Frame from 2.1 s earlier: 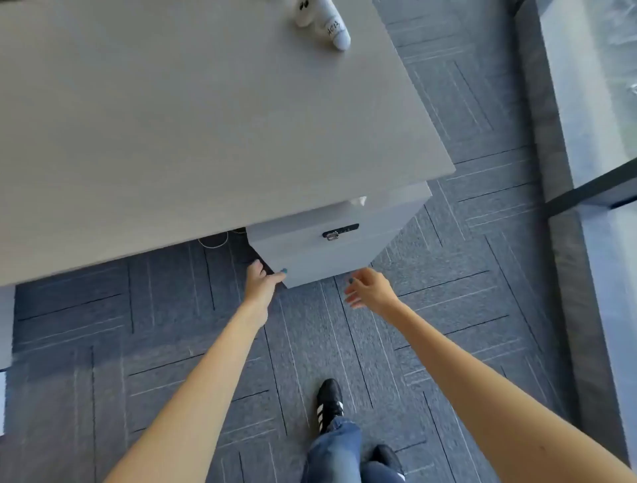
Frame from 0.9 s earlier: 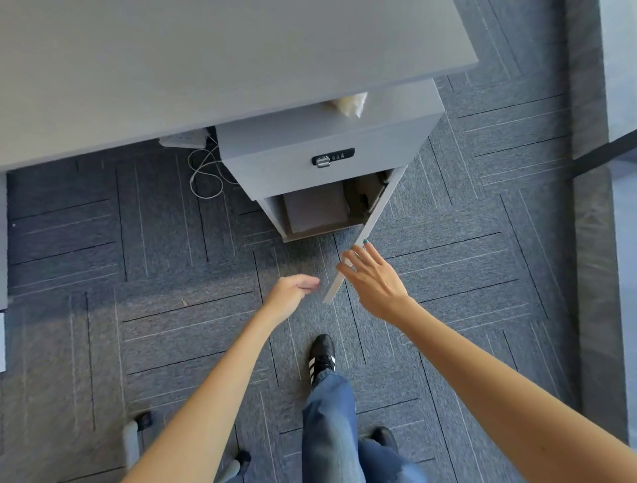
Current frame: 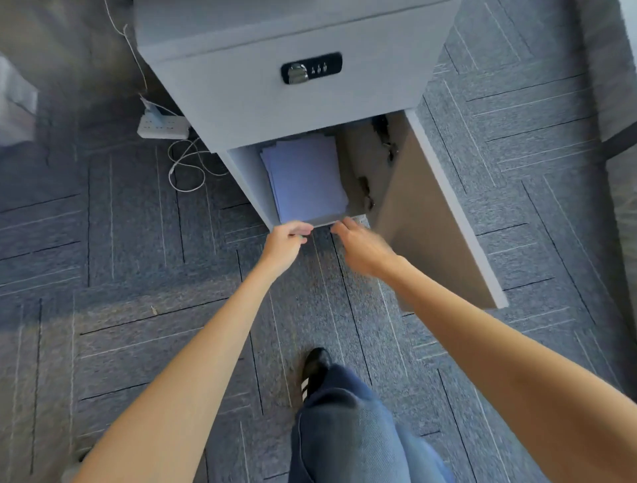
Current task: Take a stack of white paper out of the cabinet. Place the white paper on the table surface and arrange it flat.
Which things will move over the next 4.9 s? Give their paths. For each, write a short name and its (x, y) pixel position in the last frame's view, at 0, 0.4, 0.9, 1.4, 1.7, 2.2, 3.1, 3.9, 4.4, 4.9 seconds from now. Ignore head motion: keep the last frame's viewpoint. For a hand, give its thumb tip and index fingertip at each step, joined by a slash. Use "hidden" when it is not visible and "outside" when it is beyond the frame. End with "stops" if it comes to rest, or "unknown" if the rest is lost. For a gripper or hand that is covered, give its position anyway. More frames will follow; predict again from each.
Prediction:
stack of white paper: (305, 179) (305, 179) (305, 179) (305, 179) (310, 184) (309, 183) (311, 191) (318, 229) hidden hidden
left hand: (295, 240)/(310, 230) (297, 224)/(307, 218) (291, 214)/(301, 207) (295, 212)/(278, 206) (297, 215)/(281, 207) (298, 214)/(280, 205) (302, 217)/(300, 210) (294, 254)/(283, 231) (285, 358)/(264, 305) unknown
right hand: (356, 244)/(339, 229) (339, 222)/(324, 207) (336, 201)/(334, 193) (338, 201)/(350, 193) (328, 199)/(341, 196) (332, 195)/(340, 188) (340, 201)/(339, 191) (360, 237)/(355, 218) (441, 313)/(427, 279) unknown

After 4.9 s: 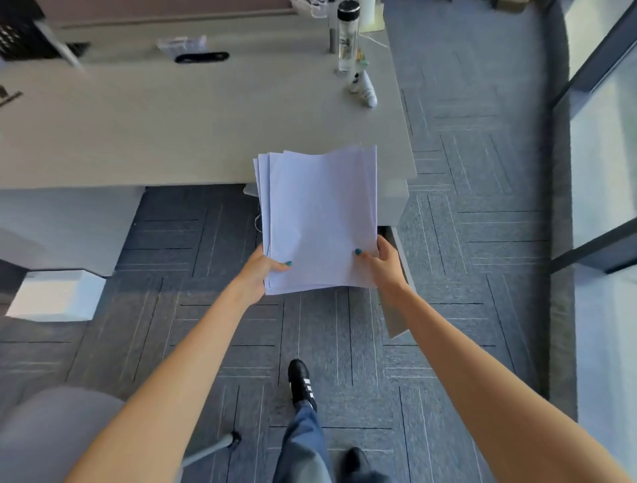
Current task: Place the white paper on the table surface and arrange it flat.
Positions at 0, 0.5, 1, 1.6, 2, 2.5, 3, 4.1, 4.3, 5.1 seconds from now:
stack of white paper: (318, 220) (270, 92) (279, 31) (282, 33) (279, 40) (289, 36) (285, 29) (288, 45) (289, 46) (252, 61)
left hand: (292, 269)/(286, 240) (246, 144)/(240, 120) (255, 83)/(253, 55) (255, 39)/(261, 40) (255, 39)/(255, 33) (263, 37)/(265, 26) (262, 20)/(268, 14) (260, 26)/(249, 9) (273, 45)/(276, 35) (237, 38)/(240, 43)
right hand: (360, 255)/(357, 243) (307, 129)/(310, 125) (307, 50)/(303, 57) (308, 55)/(305, 55) (308, 69)/(306, 65) (315, 63)/(313, 53) (307, 32)/(305, 17) (311, 51)/(308, 41) (311, 58)/(307, 41) (268, 54)/(268, 52)

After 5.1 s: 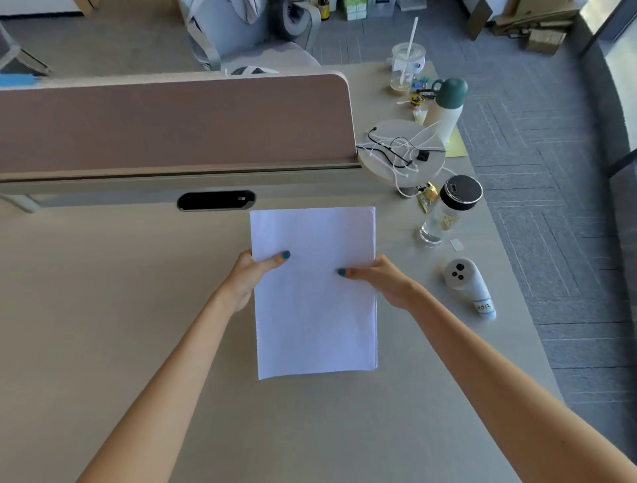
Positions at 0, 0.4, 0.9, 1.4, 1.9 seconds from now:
stack of white paper: (315, 292) (309, 285) stops
left hand: (290, 254)/(290, 248) (272, 248)/(259, 254) (267, 251)/(261, 250) (247, 294)/(251, 277) (266, 301)/(258, 285)
right hand: (340, 275)/(336, 264) (344, 263)/(348, 263) (349, 264)/(351, 260) (358, 308)/(356, 300) (355, 318)/(357, 299)

